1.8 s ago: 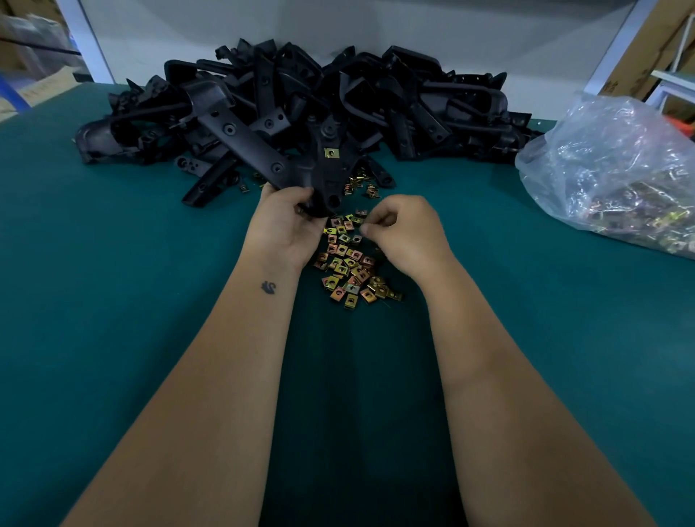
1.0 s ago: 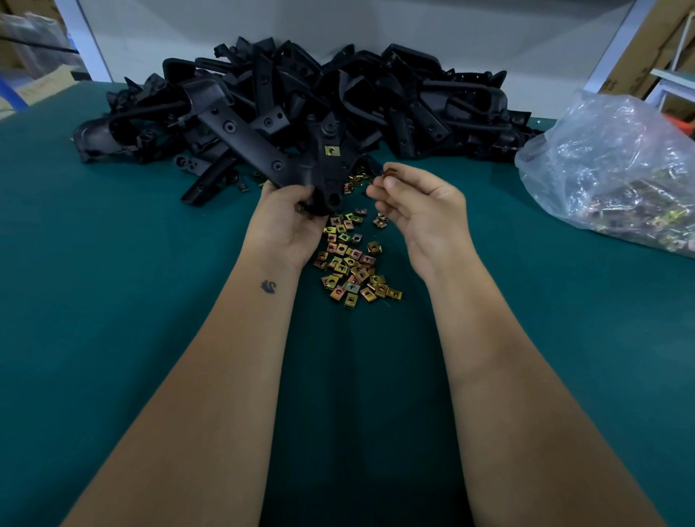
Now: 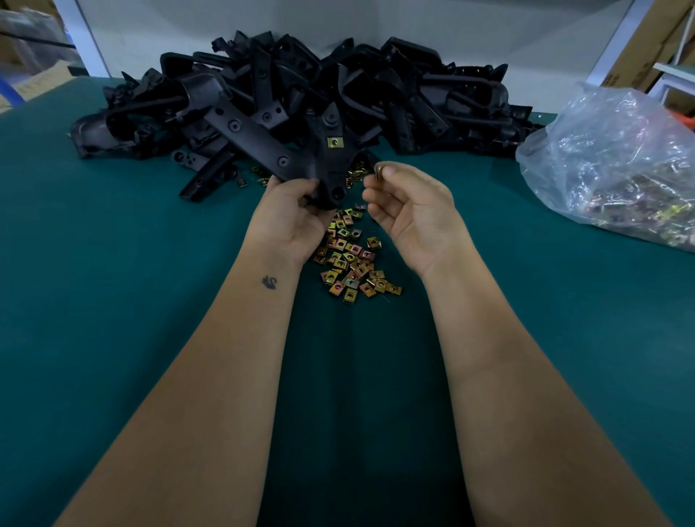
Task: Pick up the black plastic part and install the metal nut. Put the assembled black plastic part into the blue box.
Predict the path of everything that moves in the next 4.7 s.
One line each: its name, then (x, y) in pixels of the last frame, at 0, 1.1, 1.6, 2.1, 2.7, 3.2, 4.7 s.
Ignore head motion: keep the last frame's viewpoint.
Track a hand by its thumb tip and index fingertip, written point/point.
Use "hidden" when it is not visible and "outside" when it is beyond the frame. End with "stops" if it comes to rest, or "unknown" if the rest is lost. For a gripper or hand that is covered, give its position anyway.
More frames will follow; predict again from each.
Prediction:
black plastic bracket: (295, 164) (314, 156) (313, 157) (305, 156) (303, 162) (312, 150) outside
brass clip nut: (380, 171) (366, 182) (360, 181) (353, 179) (351, 172) (370, 155) hidden
left hand: (322, 188)/(311, 165) (341, 185)/(332, 155) (339, 183)/(330, 155) (332, 179)/(323, 156) (331, 179)/(320, 161) (345, 164)/(338, 149) outside
right hand: (380, 174)/(375, 169) (358, 185)/(367, 189) (360, 172)/(364, 190) (359, 180)/(364, 183) (360, 178)/(361, 180) (345, 183)/(349, 177) outside

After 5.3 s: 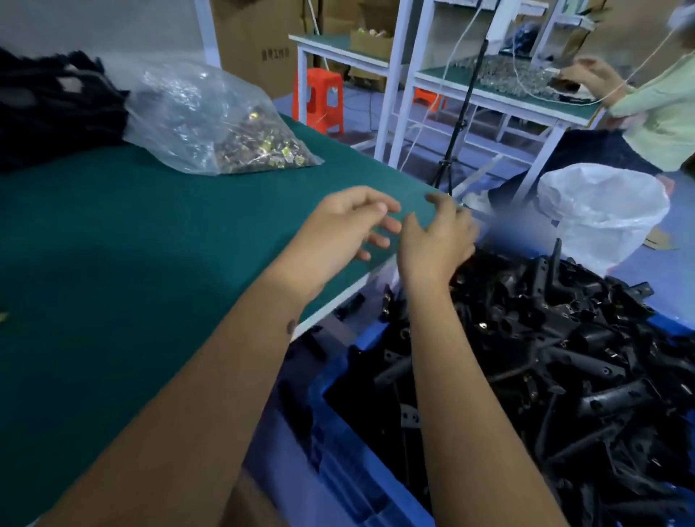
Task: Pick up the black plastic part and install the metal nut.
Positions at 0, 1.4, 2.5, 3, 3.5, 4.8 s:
left hand: (376, 206)/(398, 212) outside outside outside outside outside
right hand: (414, 215)/(429, 196) outside outside outside outside outside

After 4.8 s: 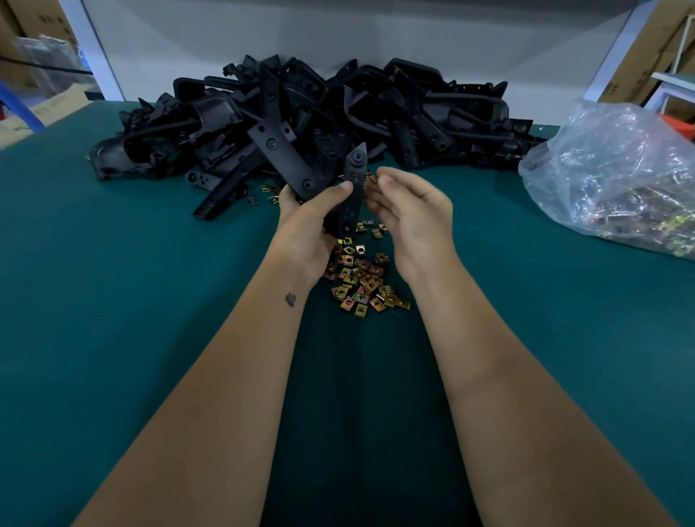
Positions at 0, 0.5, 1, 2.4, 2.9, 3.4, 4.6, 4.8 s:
black plastic bracket: (316, 191) (315, 191) (322, 187) (322, 184) (313, 179) (283, 187) (289, 191) (294, 190)
copper-tinted clip nut: (371, 179) (366, 181) (372, 183) (366, 171) (363, 185) (323, 167) (325, 159) (328, 158)
brass clip nut: hidden hidden hidden hidden hidden hidden (371, 198) (382, 188)
left hand: (350, 189)/(323, 179) (349, 191)/(322, 178) (369, 207)/(326, 172) (364, 199)/(332, 171) (363, 206)/(314, 163) (326, 185)/(287, 182) (325, 196)/(313, 183) (327, 195)/(319, 187)
right hand: (378, 186)/(375, 175) (366, 190)/(366, 180) (369, 189)/(379, 176) (380, 173)/(377, 158) (364, 186)/(374, 160) (375, 203)/(363, 197) (374, 204)/(376, 188) (381, 200)/(380, 184)

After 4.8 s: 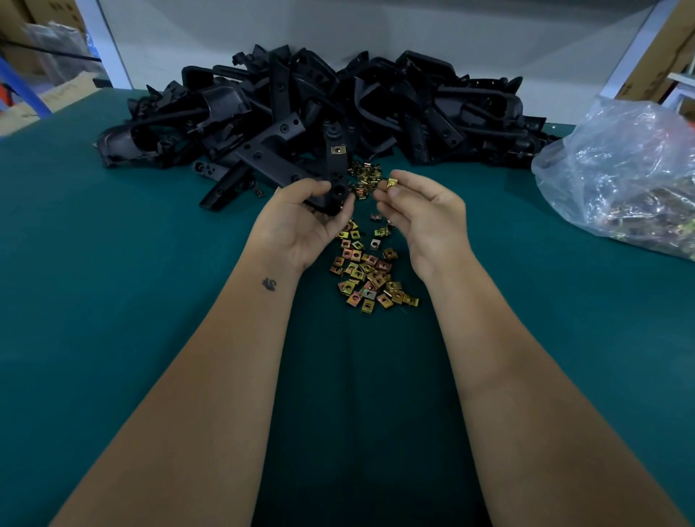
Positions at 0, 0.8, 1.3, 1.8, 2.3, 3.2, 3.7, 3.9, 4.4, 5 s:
black plastic bracket: (302, 181) (318, 180) (317, 178) (318, 177) (314, 173) (322, 168) (324, 169) (322, 173) (324, 176) (302, 169)
copper-tinted clip nut: (338, 150) (359, 157) (359, 157) (360, 156) (356, 153) (369, 152) (368, 146) (367, 153) (372, 162) (340, 144)
brass clip nut: (392, 183) (378, 192) (371, 186) (368, 189) (365, 187) (373, 188) (372, 182) (369, 189) (365, 196) (342, 181)
left hand: (335, 188)/(327, 179) (341, 195)/(325, 171) (341, 193)/(326, 167) (343, 190)/(324, 165) (343, 190)/(320, 157) (358, 196)/(330, 151) (359, 192)/(335, 151) (360, 199)/(336, 161) (361, 203)/(337, 162) (334, 179)/(319, 158)
right hand: (390, 194)/(390, 178) (385, 206)/(375, 185) (371, 199)/(373, 172) (370, 194)/(372, 172) (364, 194)/(368, 175) (369, 187)/(381, 163) (368, 184)/(377, 157) (367, 192)/(378, 167) (359, 199)/(371, 176) (354, 189)/(354, 172)

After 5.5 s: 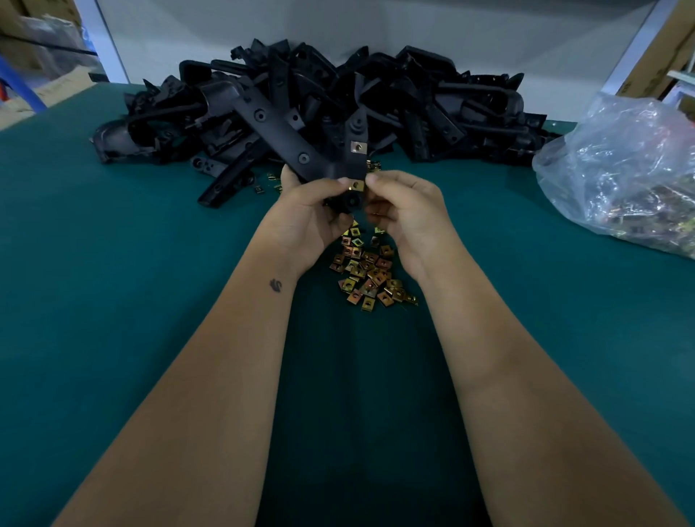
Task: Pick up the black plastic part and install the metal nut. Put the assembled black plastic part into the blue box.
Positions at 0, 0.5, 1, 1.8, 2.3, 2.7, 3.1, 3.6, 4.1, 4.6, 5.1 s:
black plastic bracket: (314, 164) (329, 167) (293, 168) (529, 196) outside outside outside hidden hidden hidden hidden
copper-tinted clip nut: (358, 148) (377, 164) (320, 122) (605, 143) outside outside hidden hidden hidden hidden hidden
brass clip nut: (356, 186) (370, 202) (335, 156) (624, 186) outside outside hidden hidden hidden hidden hidden
left hand: (350, 182)/(327, 155) (364, 199)/(343, 149) (301, 167)/(312, 160) (529, 205)/(522, 198) outside outside outside outside (407, 183)/(435, 183) (314, 188)/(335, 180) (318, 185)/(336, 176)
right hand: (362, 183)/(361, 181) (377, 170)/(381, 172) (341, 192)/(347, 182) (550, 219)/(567, 205) outside outside outside outside (460, 192)/(445, 202) (375, 175)/(365, 164) (352, 147)/(348, 136)

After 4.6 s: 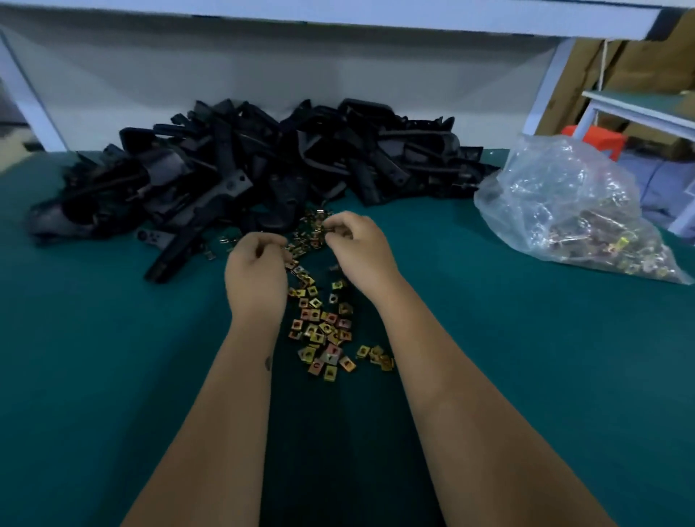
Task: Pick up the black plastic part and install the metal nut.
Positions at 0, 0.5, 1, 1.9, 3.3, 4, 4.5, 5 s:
black plastic bracket: (288, 201) (288, 201) (316, 231) (255, 237) (293, 235) (294, 238) (295, 242) (296, 245)
brass clip nut: hidden hidden hidden hidden (344, 237) (342, 247) (340, 252) hidden
left hand: (266, 252)/(286, 242) (271, 247)/(287, 238) (300, 227)/(311, 232) (270, 251)/(262, 239) (327, 243)/(305, 230) (338, 251)/(303, 231) (334, 256)/(305, 237) (331, 265)/(311, 240)
right hand: (327, 231)/(317, 220) (302, 206)/(297, 194) (333, 243)/(353, 211) (326, 294)/(329, 291) (344, 243)/(346, 233) (337, 248)/(357, 240) (335, 253)/(350, 240) (331, 257)/(337, 240)

